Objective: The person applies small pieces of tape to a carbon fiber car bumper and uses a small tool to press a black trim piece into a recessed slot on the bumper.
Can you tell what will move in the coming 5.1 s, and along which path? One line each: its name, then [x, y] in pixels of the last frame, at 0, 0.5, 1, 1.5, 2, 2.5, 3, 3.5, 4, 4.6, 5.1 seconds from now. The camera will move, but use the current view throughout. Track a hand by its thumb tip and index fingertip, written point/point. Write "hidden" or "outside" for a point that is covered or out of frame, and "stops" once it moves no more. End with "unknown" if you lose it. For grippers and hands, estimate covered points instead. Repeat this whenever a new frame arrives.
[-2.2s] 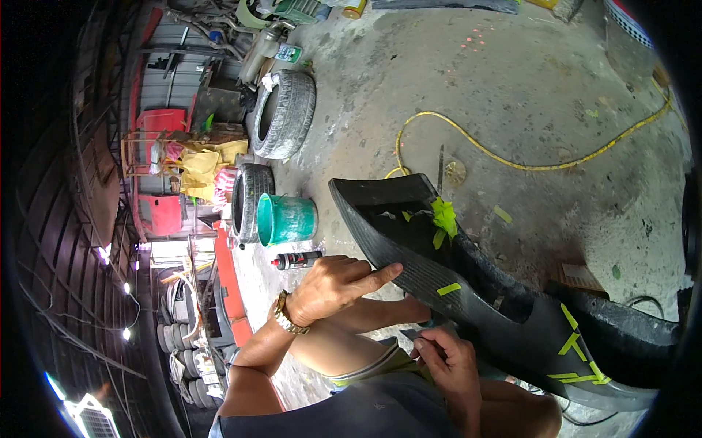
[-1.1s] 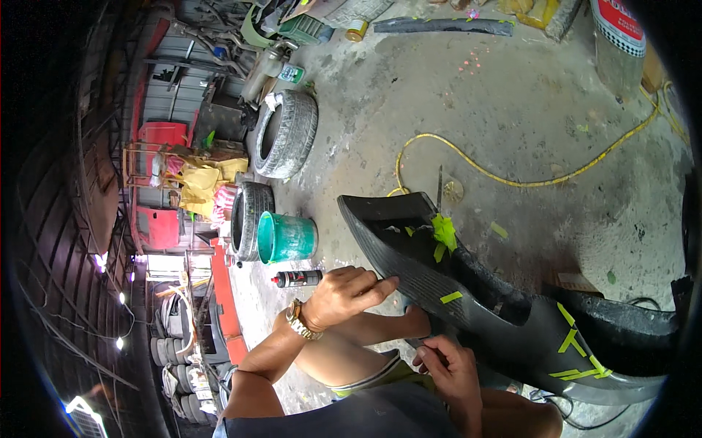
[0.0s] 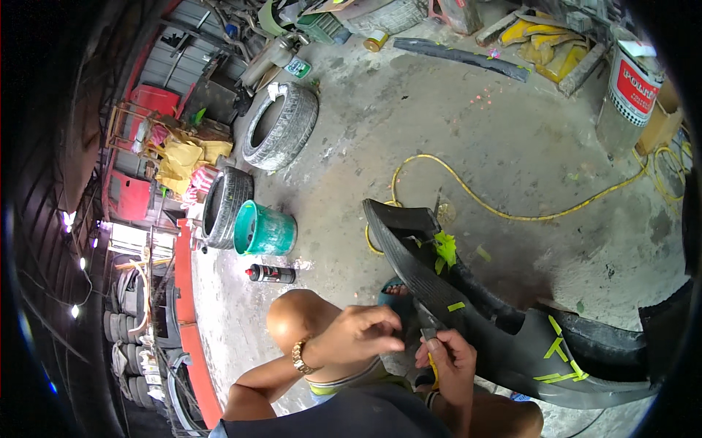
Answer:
yellow utility knife: [433, 364] [428, 365] [425, 370] [494, 255] [475, 282] [474, 293] [468, 299] [465, 298] [462, 293] [463, 296] [466, 291]
left hand: [400, 347]/[396, 328] [412, 342]/[412, 337] [369, 272]/[373, 280] [408, 247]/[391, 197] [424, 268]/[393, 199] [427, 273]/[392, 198] [429, 274]/[388, 196] [426, 277]/[393, 199] stops
right hand: [428, 339]/[424, 339] [414, 348]/[410, 344] [431, 338]/[427, 331] [448, 233]/[451, 228] [438, 267]/[437, 247] [440, 278]/[443, 260] [432, 281]/[438, 265] stops

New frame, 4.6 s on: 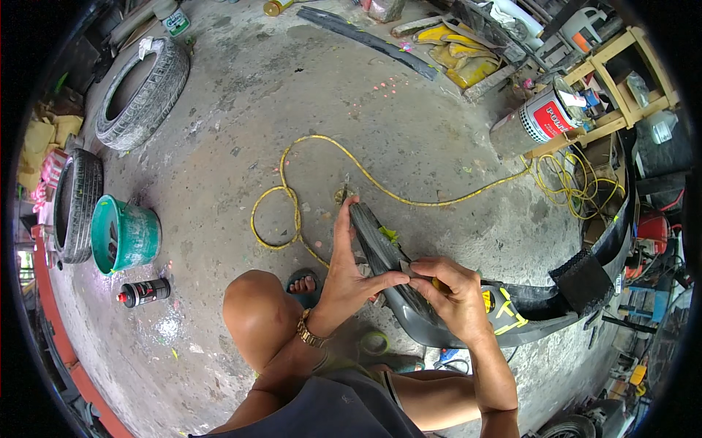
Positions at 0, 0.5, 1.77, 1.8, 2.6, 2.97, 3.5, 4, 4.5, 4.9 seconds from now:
yellow utility knife: [456, 291] [457, 286] [454, 287] [454, 287] [453, 287] [454, 286] [455, 285] [457, 282] [457, 282] [464, 274]

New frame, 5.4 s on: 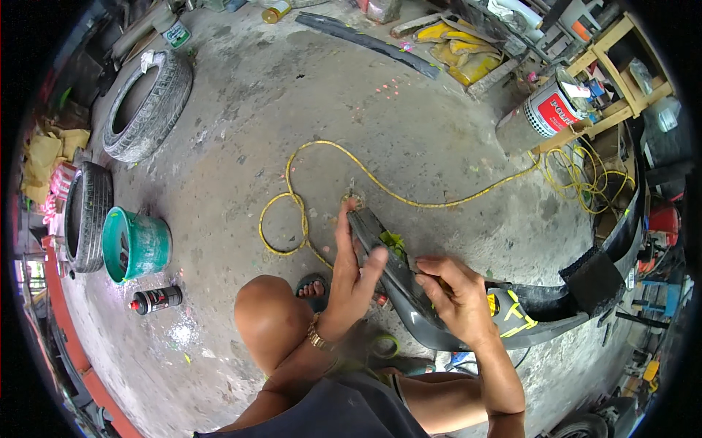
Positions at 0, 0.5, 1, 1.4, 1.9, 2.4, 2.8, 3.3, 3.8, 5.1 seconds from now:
yellow utility knife: [465, 293] [464, 294] [465, 295] [466, 290] [463, 291] [470, 282] [469, 277] [464, 283] [462, 281] [467, 290]
left hand: [390, 252]/[343, 200] [394, 273]/[340, 199] [398, 277]/[339, 199] [397, 278]/[343, 200] [398, 278]/[342, 199] [396, 277]/[343, 201] [396, 277]/[342, 200] [396, 278]/[344, 199] [395, 279]/[343, 201] [377, 265]/[344, 199]

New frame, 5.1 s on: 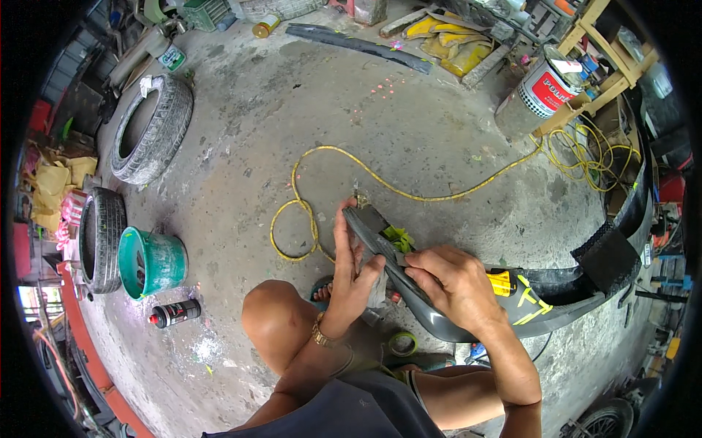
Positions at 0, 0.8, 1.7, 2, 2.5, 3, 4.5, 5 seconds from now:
yellow utility knife: [469, 276] [472, 330] [473, 313] [471, 288] [476, 281] [471, 290] stops
left hand: [380, 259]/[342, 198] [366, 308]/[361, 309] [325, 261]/[313, 233] [364, 256]/[330, 200] [375, 261]/[336, 200] [372, 258]/[335, 199] stops
right hand: [412, 271]/[415, 260] [416, 334]/[418, 317] [427, 305]/[429, 290] [416, 268]/[423, 262] [416, 269]/[425, 263] [408, 278]/[417, 272] [406, 276]/[410, 267] [405, 277]/[405, 267]

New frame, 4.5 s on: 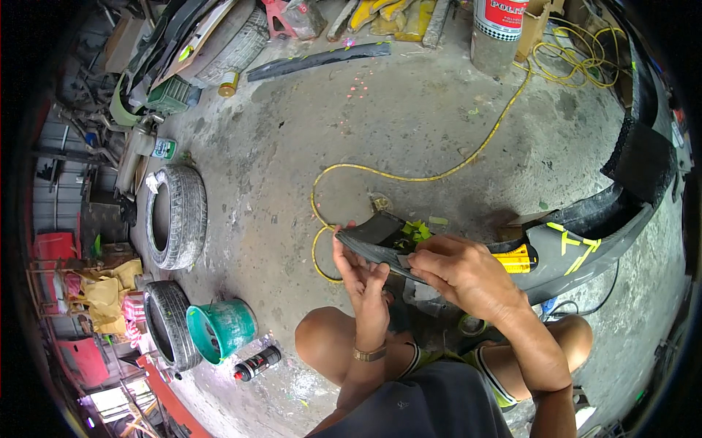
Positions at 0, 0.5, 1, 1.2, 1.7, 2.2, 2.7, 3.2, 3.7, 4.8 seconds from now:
yellow utility knife: [489, 261] [491, 260] [481, 279] [485, 278] [494, 251] [490, 261] [493, 251] [491, 258] [460, 321] [507, 329]
left hand: [386, 262]/[336, 224] [387, 263]/[336, 226] [387, 264]/[336, 225] [386, 264]/[337, 225] [389, 264]/[337, 226] [389, 265]/[336, 225] [390, 266]/[337, 226] [392, 265]/[338, 226] [368, 291]/[358, 273] [330, 320]/[338, 332]
right hand: [423, 273]/[423, 263] [424, 273]/[419, 264] [417, 272]/[420, 263] [418, 273]/[423, 267] [426, 270]/[420, 260] [429, 276]/[425, 265] [430, 273]/[421, 262] [438, 256]/[434, 245] [442, 284]/[446, 275] [489, 315]/[475, 319]

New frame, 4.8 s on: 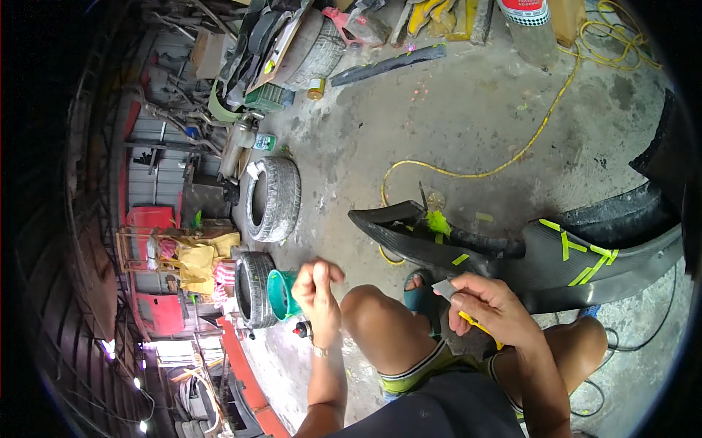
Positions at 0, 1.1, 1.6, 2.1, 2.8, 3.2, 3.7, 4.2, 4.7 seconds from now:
yellow utility knife: [472, 319] [377, 328] [370, 326] [418, 291] [418, 299] [414, 309] [408, 311] [449, 286] [468, 245]
left hand: [320, 261]/[330, 274] [364, 305]/[366, 307] [364, 295]/[364, 288] [385, 251]/[395, 216] [387, 250]/[392, 222] [387, 249]/[393, 222] unknown
right hand: [452, 297]/[442, 298] [383, 324]/[394, 308] [366, 310]/[374, 307] [412, 250]/[419, 259] [408, 248]/[417, 258] [402, 248]/[413, 257] [399, 248]/[408, 255] [405, 240]/[417, 242] [414, 242]/[414, 234]

